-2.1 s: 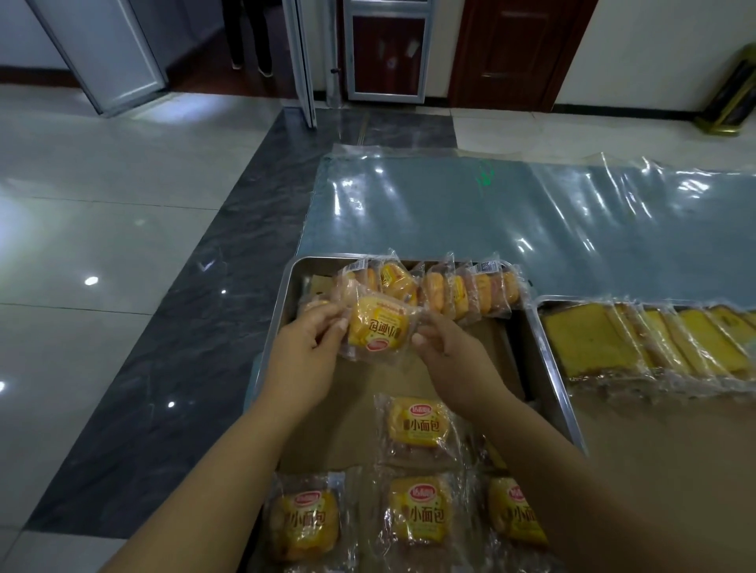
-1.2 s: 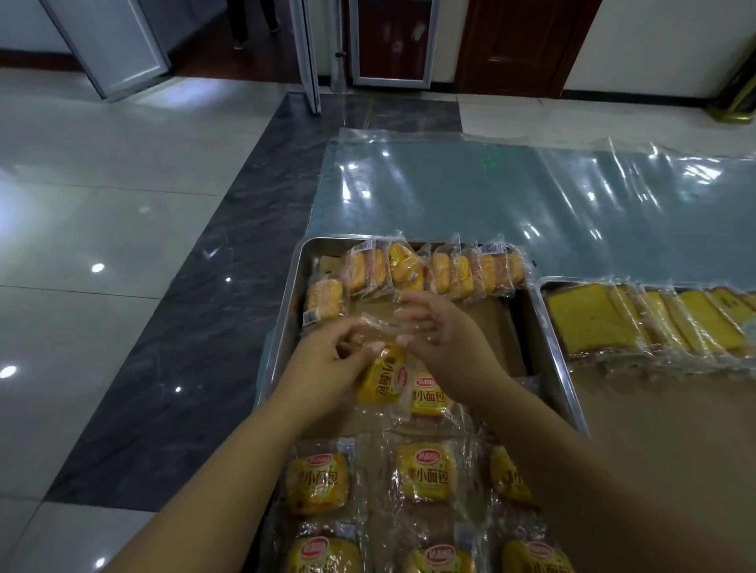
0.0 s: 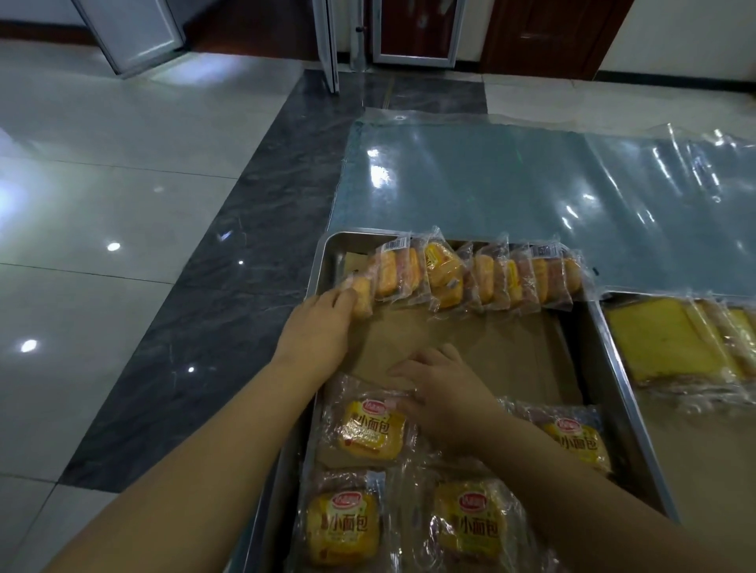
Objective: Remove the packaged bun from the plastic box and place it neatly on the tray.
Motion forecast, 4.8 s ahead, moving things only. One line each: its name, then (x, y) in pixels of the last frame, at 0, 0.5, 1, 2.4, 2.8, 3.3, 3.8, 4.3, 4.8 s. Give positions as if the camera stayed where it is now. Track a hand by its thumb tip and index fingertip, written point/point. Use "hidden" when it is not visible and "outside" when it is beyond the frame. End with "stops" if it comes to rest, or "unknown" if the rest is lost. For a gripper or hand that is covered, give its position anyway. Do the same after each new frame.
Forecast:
packaged yellow bun: (357, 297) (417, 328) (498, 341) (558, 365) (563, 359) stops
packaged yellow bun: (442, 267) (442, 267) (442, 267) (446, 263) (436, 262) (439, 265) (409, 342) (398, 348) (381, 344)
packaged yellow bun: (450, 291) (450, 291) (450, 291) (450, 291) (450, 291) (465, 282) (489, 322) (466, 358) (458, 350)
left hand: (348, 315)/(353, 288) (380, 328)/(388, 303) (444, 349)/(419, 302) (449, 297)/(440, 259) (433, 289)/(439, 261) (418, 282)/(434, 258) (384, 381)/(402, 357) (382, 357)/(393, 326) (401, 348)/(382, 326)
right hand: (383, 395)/(382, 362) (459, 320)/(450, 312) (515, 338)/(523, 336) (545, 333)/(537, 320) (486, 283)/(490, 267) (490, 280)/(483, 279) (492, 342)/(506, 336) (474, 366)/(462, 333) (440, 356)/(464, 331)

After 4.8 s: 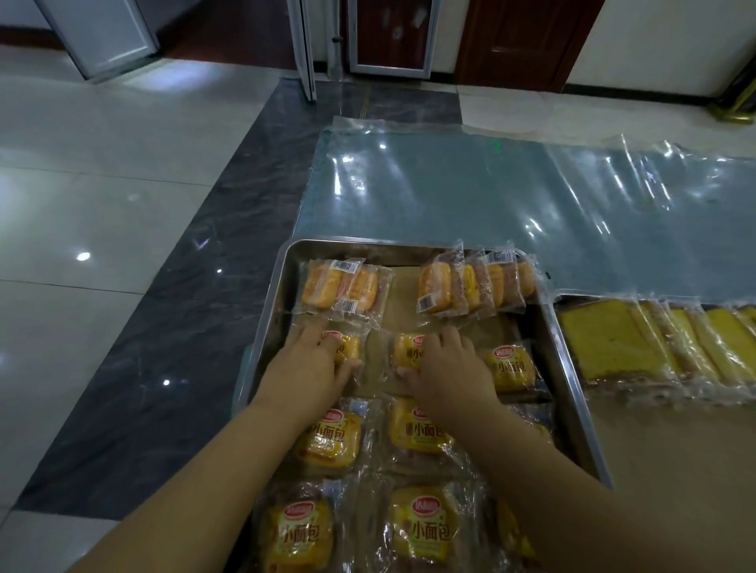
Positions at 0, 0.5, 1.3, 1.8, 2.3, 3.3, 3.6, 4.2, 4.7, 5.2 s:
packaged yellow bun: (339, 351) (339, 360) (331, 367) stops
packaged yellow bun: (413, 354) (414, 364) (426, 366) stops
packaged yellow bun: (321, 285) (321, 285) (323, 278) (347, 298) (342, 308) (343, 313) (341, 310) (333, 329) (334, 325) (335, 322)
packaged yellow bun: (360, 289) (360, 289) (358, 281) (403, 263) (390, 256) (367, 278) (373, 260) (335, 278) stops
left hand: (358, 355)/(342, 333) (360, 377)/(343, 334) (334, 298)/(339, 272) (314, 275)/(319, 259) (333, 309)/(342, 302) (335, 291)/(327, 270) (347, 330)/(342, 299) (343, 347)/(337, 317) (392, 313)/(389, 293) (449, 304)/(454, 273)
right hand: (398, 361)/(423, 335) (404, 378)/(411, 342) (365, 302)/(378, 285) (418, 269)/(417, 254) (411, 269)/(413, 266) (393, 288)/(399, 263) (396, 267)/(400, 244) (360, 286)/(359, 273) (453, 282)/(452, 265) (492, 303)/(488, 299)

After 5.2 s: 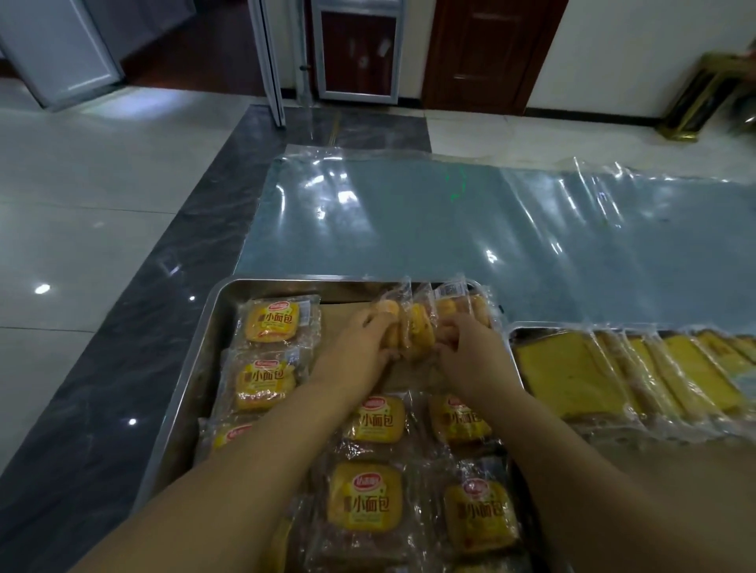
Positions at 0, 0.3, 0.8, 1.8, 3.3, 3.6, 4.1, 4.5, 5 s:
packaged yellow bun: (387, 323) (365, 316) (368, 345) (373, 350) (364, 362) (362, 366) (381, 371) stops
packaged yellow bun: (419, 328) (424, 320) (432, 327) (436, 326) (372, 315) (363, 322) stops
packaged yellow bun: (449, 310) (449, 310) (449, 310) (449, 310) (449, 310) (449, 310) (438, 324) (442, 305) (444, 335)
packaged yellow bun: (478, 310) (478, 310) (478, 310) (478, 310) (478, 310) (478, 310) (478, 310) (482, 305) (512, 287)
left hand: (396, 346)/(401, 312) (349, 311)/(335, 279) (338, 346)/(361, 317) (370, 363)/(372, 332) (354, 367)/(361, 347) (354, 375)/(358, 352) (444, 366)/(441, 318) (444, 320)/(440, 298) (423, 334)/(425, 329)
right hand: (441, 344)/(435, 342) (462, 315)/(453, 304) (471, 320)/(464, 303) (476, 314)/(468, 306) (388, 314)/(402, 306) (394, 324)/(393, 330) (492, 320)/(505, 292) (504, 306)/(503, 302) (535, 297)/(537, 286)

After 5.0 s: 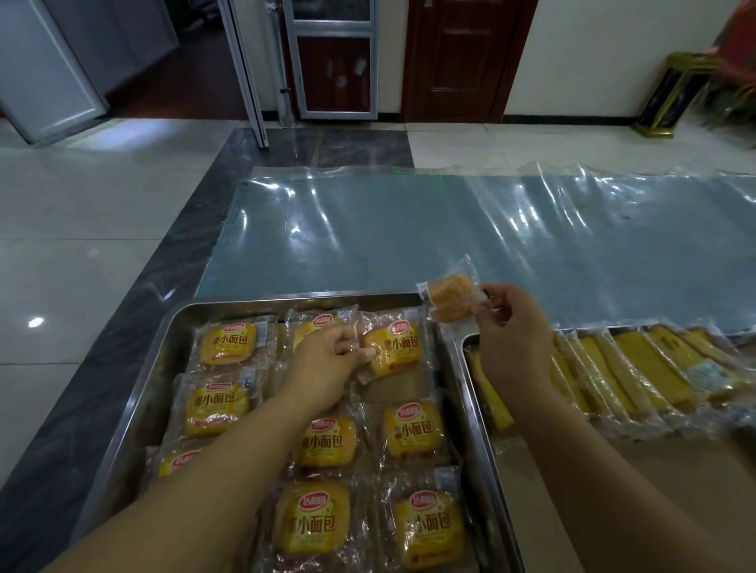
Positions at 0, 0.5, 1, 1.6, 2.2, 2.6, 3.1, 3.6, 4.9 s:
packaged yellow bun: (392, 346) (398, 380) stops
packaged yellow bun: (452, 295) (420, 310) (385, 314) (394, 324) (396, 338) (396, 331) stops
left hand: (370, 347)/(372, 342) (368, 309)/(381, 330) (350, 325)/(359, 301) (333, 361)/(326, 324) (341, 375)/(333, 330) (343, 378)/(335, 328) (338, 368)/(338, 325) (351, 497)/(343, 429) (344, 559)/(341, 482)
right hand: (476, 304)/(475, 292) (437, 326)/(435, 326) (405, 337)/(412, 310) (416, 316)/(425, 320) (367, 376)/(375, 327) (370, 375)/(377, 326) (368, 358)/(379, 320) (386, 485)/(386, 442) (410, 544)/(401, 497)

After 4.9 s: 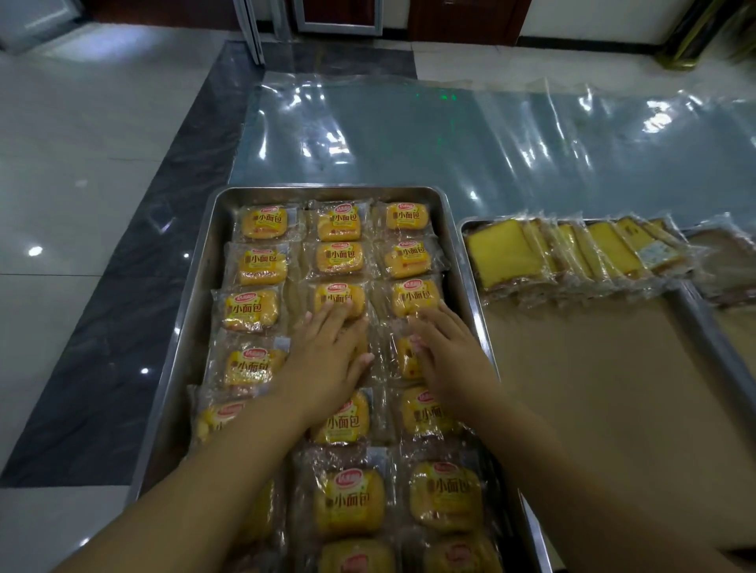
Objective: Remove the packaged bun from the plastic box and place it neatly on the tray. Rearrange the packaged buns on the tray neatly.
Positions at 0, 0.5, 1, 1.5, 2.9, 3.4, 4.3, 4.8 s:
left hand: (370, 349)/(366, 309) (375, 464)/(367, 402) (379, 491)/(372, 429) outside/(379, 494) (261, 414)/(261, 363) (259, 473)/(264, 419) (343, 336)/(345, 303) (527, 310)/(524, 293)
right hand: (416, 344)/(410, 318) (410, 465)/(420, 398) (424, 535)/(418, 467) (429, 562)/(422, 505) (315, 426)/(316, 400) (310, 440)/(314, 416) (476, 367)/(476, 355) (597, 305)/(593, 289)

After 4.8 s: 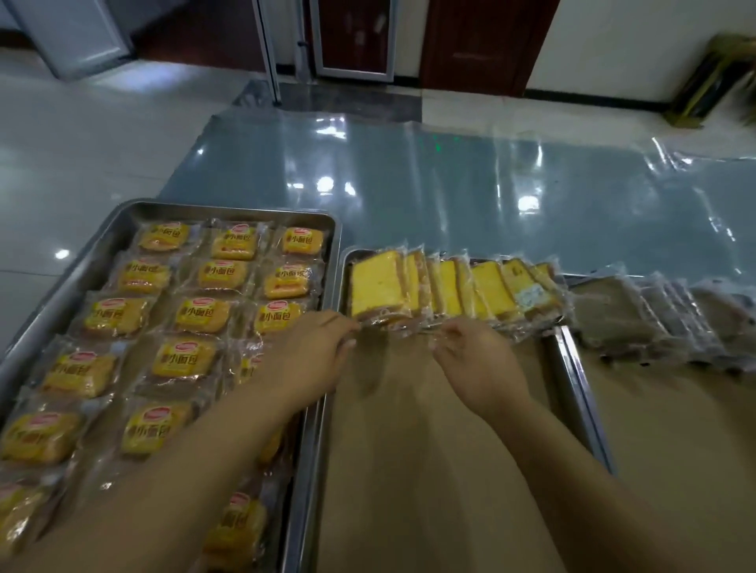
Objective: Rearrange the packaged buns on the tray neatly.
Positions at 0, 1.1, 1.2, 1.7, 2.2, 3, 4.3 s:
packaged yellow toast slice: (378, 284) (398, 293) (400, 303) (403, 507) (397, 527) (380, 544) (380, 544)
packaged yellow toast slice: (412, 281) (433, 285) (454, 293) (528, 498) (500, 537) (517, 559) (517, 559)
packaged yellow toast slice: (446, 287) (446, 287) (446, 287) (446, 287) (446, 287) (422, 291) (404, 446)
packaged yellow toast slice: hidden hidden hidden (447, 289) (447, 289) (447, 289) (514, 457)
left hand: (353, 337)/(362, 320) (394, 284)/(368, 259) (395, 292)/(362, 272) (411, 491)/(373, 430) outside/(423, 511) (408, 329)/(404, 311) (392, 442)/(362, 397)
right hand: (433, 339)/(438, 323) (468, 294)/(460, 292) (496, 303)/(485, 300) (575, 468)/(561, 470) outside/(511, 520) (482, 325)/(485, 313) (553, 422)/(531, 416)

